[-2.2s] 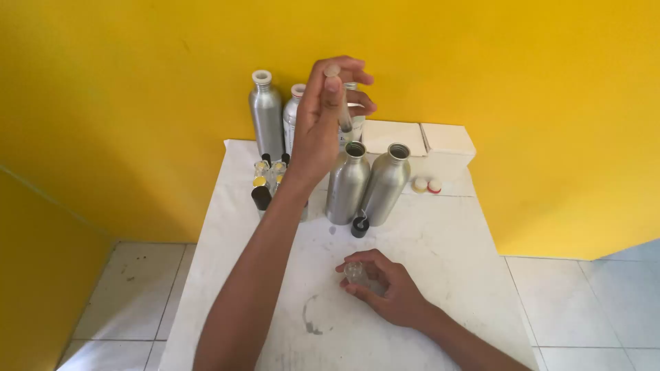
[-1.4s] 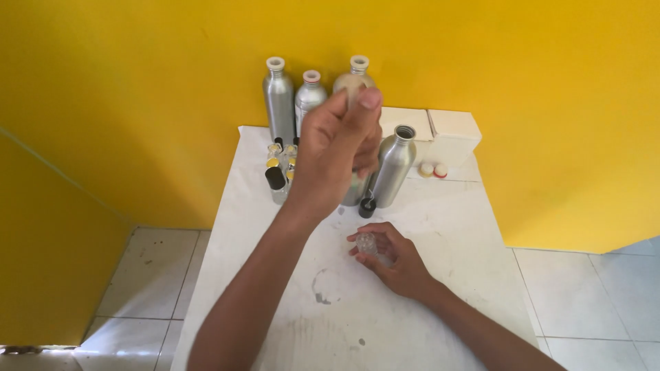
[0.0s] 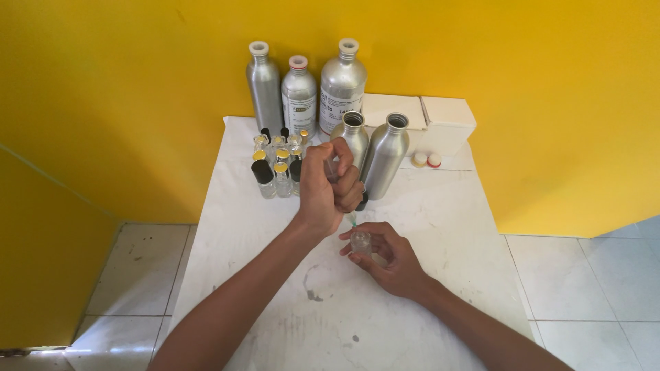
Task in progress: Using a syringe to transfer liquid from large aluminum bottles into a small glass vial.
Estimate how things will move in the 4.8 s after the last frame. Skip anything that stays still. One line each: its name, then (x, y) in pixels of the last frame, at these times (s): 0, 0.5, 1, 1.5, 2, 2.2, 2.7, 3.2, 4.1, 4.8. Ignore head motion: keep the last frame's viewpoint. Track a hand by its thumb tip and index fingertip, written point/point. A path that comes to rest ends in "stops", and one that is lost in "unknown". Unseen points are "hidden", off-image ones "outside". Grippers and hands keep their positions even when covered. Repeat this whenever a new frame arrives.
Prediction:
clear plastic syringe with needle: (339, 185) (341, 190) (343, 190) (345, 192) (355, 192) (360, 195) (356, 191) (345, 185) (343, 195) (381, 202)
small clear glass vial: (363, 244) (363, 245) (363, 245) (363, 245) (363, 244) (363, 243) (361, 244) (362, 245) (363, 246) (381, 248)
left hand: (327, 141)/(336, 171) (333, 148)/(328, 176) (338, 151)/(326, 176) (340, 157)/(331, 179) (357, 162)/(365, 171) (360, 158)/(381, 171) (352, 152)/(376, 161) (333, 147)/(356, 159) (340, 156)/(336, 181) (408, 196)/(406, 190)
right hand: (353, 257)/(354, 229) (354, 257)/(353, 230) (355, 256)/(353, 230) (354, 256)/(353, 229) (355, 256)/(355, 229) (354, 255)/(356, 231) (353, 259)/(354, 232) (355, 258)/(354, 231) (354, 258)/(353, 229) (360, 248)/(368, 224)

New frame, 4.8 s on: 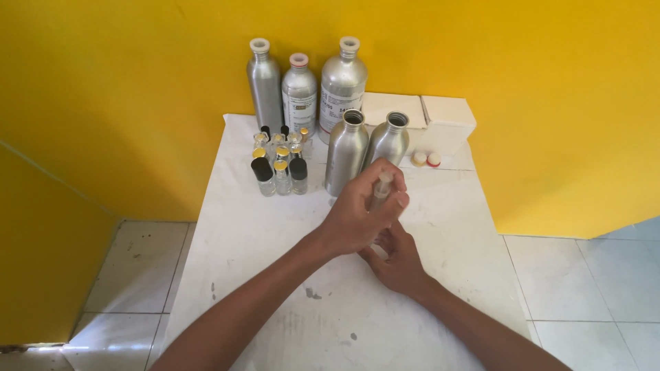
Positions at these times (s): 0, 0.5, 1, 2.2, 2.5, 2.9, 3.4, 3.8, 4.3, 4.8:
clear plastic syringe with needle: (379, 202) (366, 229) (361, 238) (363, 239) (363, 239) (363, 240) (360, 226) (364, 228) (423, 103) (366, 83)
small clear glass vial: (378, 248) (372, 251) (365, 254) (366, 256) (367, 256) (367, 257) (352, 250) (353, 248) (354, 245) hidden
left hand: (406, 196)/(404, 191) (381, 230)/(381, 230) (371, 242)/(369, 245) (369, 243)/(372, 245) (369, 243)/(373, 243) (368, 244)/(373, 243) (366, 240)/(370, 245) (367, 241)/(366, 246) (365, 240)/(366, 240) (363, 239)/(365, 240)
right hand: (358, 248)/(366, 224) (350, 255)/(361, 227) (344, 264)/(354, 232) (348, 268)/(355, 239) (349, 268)/(356, 240) (348, 267)/(356, 241) (364, 248)/(373, 206) (368, 233)/(353, 213) (452, 81)/(438, 65) (374, 64)/(361, 45)

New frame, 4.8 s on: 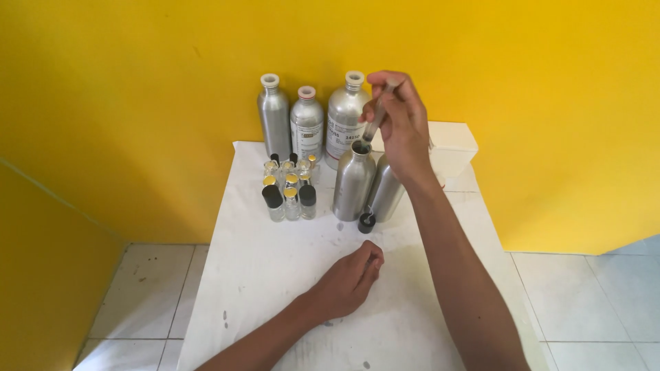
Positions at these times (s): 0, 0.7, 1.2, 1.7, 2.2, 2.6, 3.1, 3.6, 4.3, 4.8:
clear plastic syringe with needle: (377, 115) (371, 123) (371, 126) (374, 122) (373, 123) (381, 119) (378, 119) (382, 118) (387, 117) (453, 94)
left hand: (376, 264)/(378, 265) (377, 265)/(379, 267) (377, 265)/(380, 268) (378, 268)/(380, 268) (379, 267)/(380, 267) (378, 271)/(377, 272) (379, 270)/(378, 273) (378, 270)/(378, 271) (379, 269)/(378, 274) (367, 291)/(372, 264)
right hand: (385, 98)/(373, 81) (380, 100)/(363, 103) (379, 104)/(366, 111) (384, 97)/(369, 105) (384, 99)/(368, 107) (401, 95)/(385, 97) (392, 95)/(375, 101) (398, 93)/(381, 97) (400, 91)/(393, 87) (461, 85)/(483, 44)

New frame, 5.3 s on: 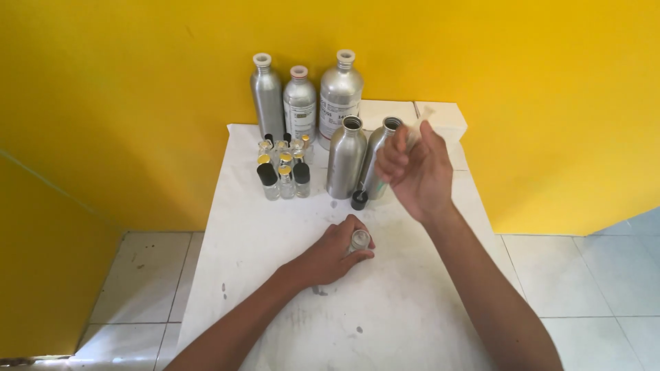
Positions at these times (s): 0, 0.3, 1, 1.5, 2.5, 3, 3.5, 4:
clear plastic syringe with needle: (405, 144) (402, 180) (412, 179) (407, 182) (383, 181) (389, 187) (389, 188) (395, 183)
left hand: (375, 253)/(366, 237) (371, 248)/(361, 232) (368, 226)/(379, 212) (357, 218)/(374, 228) (354, 212)/(376, 230) (356, 214)/(380, 231) (362, 218)/(381, 239) (360, 218)/(382, 239)
right hand: (431, 122)/(403, 148) (446, 139)/(416, 178) (453, 144)/(426, 184) (437, 146)/(423, 185) (401, 162)/(372, 162) (406, 158)/(390, 169) (406, 159)/(387, 169) (421, 152)/(399, 165)

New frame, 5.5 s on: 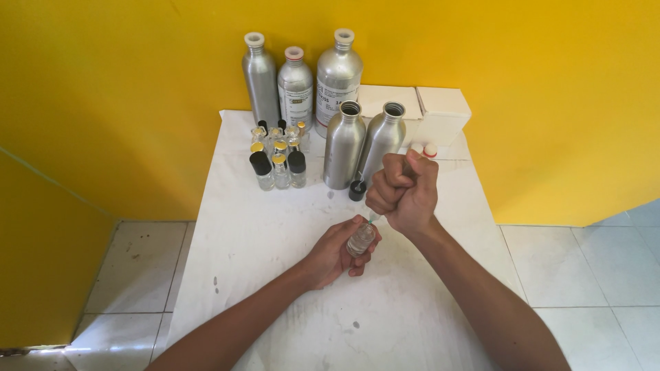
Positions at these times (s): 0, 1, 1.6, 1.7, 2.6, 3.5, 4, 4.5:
clear plastic syringe with needle: (394, 188) (381, 180) (433, 53) (422, 52) (381, 77) (368, 78) stops
right hand: (413, 152)/(410, 186) (407, 145)/(390, 166) (472, 26)/(459, 1) (451, 27)/(438, 3) (402, 47)/(383, 46) (385, 48)/(366, 54) (389, 48)/(371, 51) (386, 50)/(366, 52)

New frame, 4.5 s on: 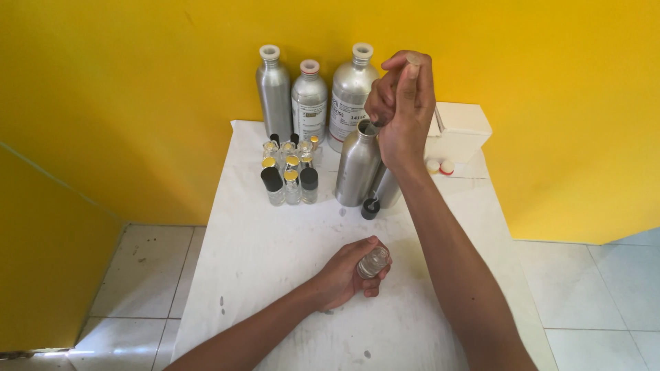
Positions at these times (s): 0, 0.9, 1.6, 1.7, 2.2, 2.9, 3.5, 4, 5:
clear plastic syringe with needle: (391, 98) (395, 96) (394, 93) (395, 89) (438, 61) (433, 191) (426, 206) (426, 209) (424, 211)
right hand: (414, 68)/(390, 68) (423, 64)/(400, 62) (422, 62)/(396, 54) (420, 62)/(400, 50) (438, 59)/(457, 9) (485, 148)/(446, 193) (479, 164)/(445, 212) (468, 168)/(445, 211) (457, 174)/(444, 212)

